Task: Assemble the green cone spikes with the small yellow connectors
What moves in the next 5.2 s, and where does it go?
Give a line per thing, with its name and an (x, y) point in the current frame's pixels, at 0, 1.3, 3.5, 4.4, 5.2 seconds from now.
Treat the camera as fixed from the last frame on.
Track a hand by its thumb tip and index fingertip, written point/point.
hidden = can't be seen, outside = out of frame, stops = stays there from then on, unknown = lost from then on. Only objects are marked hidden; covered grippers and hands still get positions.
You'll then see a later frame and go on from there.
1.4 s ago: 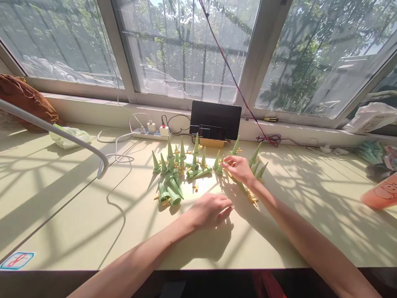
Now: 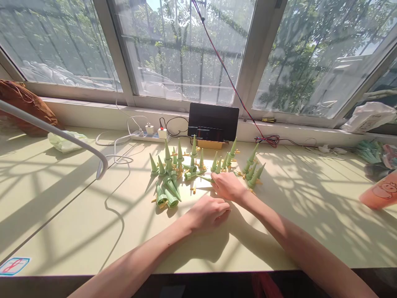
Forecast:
green cone spike: (208, 179) (223, 182) (225, 190) (245, 220) (231, 202)
left hand: (224, 211)/(218, 219) (219, 185)/(219, 190) (224, 196)/(223, 198) (234, 224)/(232, 226) (231, 205)/(229, 209)
right hand: (215, 182)/(216, 183) (223, 193)/(221, 190) unknown

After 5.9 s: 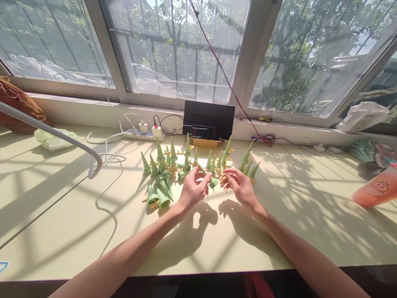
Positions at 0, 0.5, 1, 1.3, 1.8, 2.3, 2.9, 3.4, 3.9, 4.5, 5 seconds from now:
green cone spike: (210, 178) (212, 182) stops
left hand: (214, 174)/(208, 175) (217, 176)/(213, 174) (218, 179)/(214, 177) (219, 179)/(216, 177) (220, 179)/(217, 176) (218, 181)/(217, 177) (219, 183)/(218, 178) (216, 186)/(220, 181) (217, 184)/(219, 179) (216, 184)/(218, 178) (215, 186)/(219, 182)
right hand: (225, 176)/(222, 175) (227, 177)/(224, 177) (223, 181)/(222, 180) (223, 181)/(223, 179) (223, 182)/(222, 180) (222, 182)/(221, 180) (221, 183)/(221, 181) (221, 182)/(222, 179) (221, 182)/(220, 180) (220, 184)/(220, 185) (221, 184)/(222, 191)

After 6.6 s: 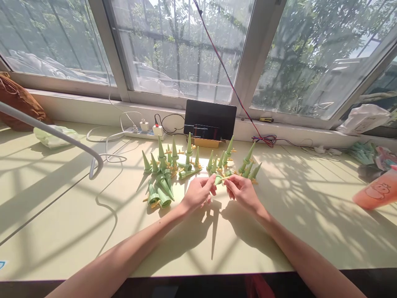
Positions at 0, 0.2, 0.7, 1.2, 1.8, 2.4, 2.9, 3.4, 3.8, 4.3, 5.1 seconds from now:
left hand: (218, 174)/(215, 192) (220, 176)/(216, 193) (222, 182)/(218, 191) (221, 182)/(220, 185) (213, 170)/(219, 200) (219, 175)/(220, 191) (224, 182)/(220, 181) (223, 186)/(223, 182) (221, 186)/(222, 178) (217, 172)/(218, 197) (224, 185)/(218, 192)

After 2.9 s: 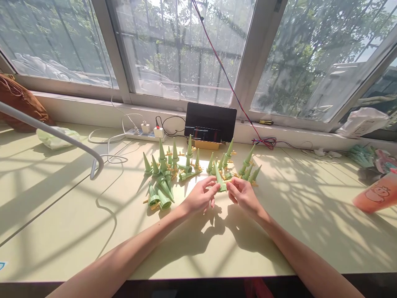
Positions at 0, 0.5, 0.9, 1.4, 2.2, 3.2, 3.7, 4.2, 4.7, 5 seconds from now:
left hand: (224, 184)/(220, 183) (223, 188)/(223, 184) (222, 188)/(223, 180) (217, 174)/(218, 199) (225, 187)/(218, 194) (216, 172)/(216, 199) (221, 177)/(222, 197) (225, 187)/(218, 189) (225, 187)/(222, 191) (223, 188)/(226, 184)

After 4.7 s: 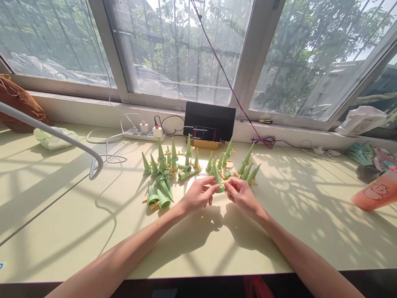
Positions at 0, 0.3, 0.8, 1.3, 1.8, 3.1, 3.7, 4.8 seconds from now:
left hand: (224, 186)/(221, 190) (222, 187)/(225, 183) (220, 183)/(220, 177) (218, 175)/(219, 199) (223, 183)/(216, 195) (217, 176)/(215, 189) (218, 174)/(223, 198) (221, 185)/(225, 182)

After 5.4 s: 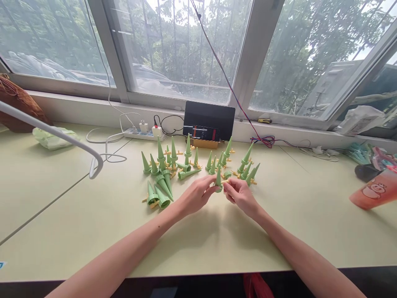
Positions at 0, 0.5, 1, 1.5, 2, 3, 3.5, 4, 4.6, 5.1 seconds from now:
left hand: (218, 186)/(223, 184) (218, 183)/(222, 176) (218, 174)/(219, 197) (220, 180)/(217, 193) (221, 185)/(217, 187) (214, 173)/(221, 198) (220, 179)/(222, 190) (221, 185)/(225, 178) (217, 175)/(216, 183) (219, 176)/(222, 196)

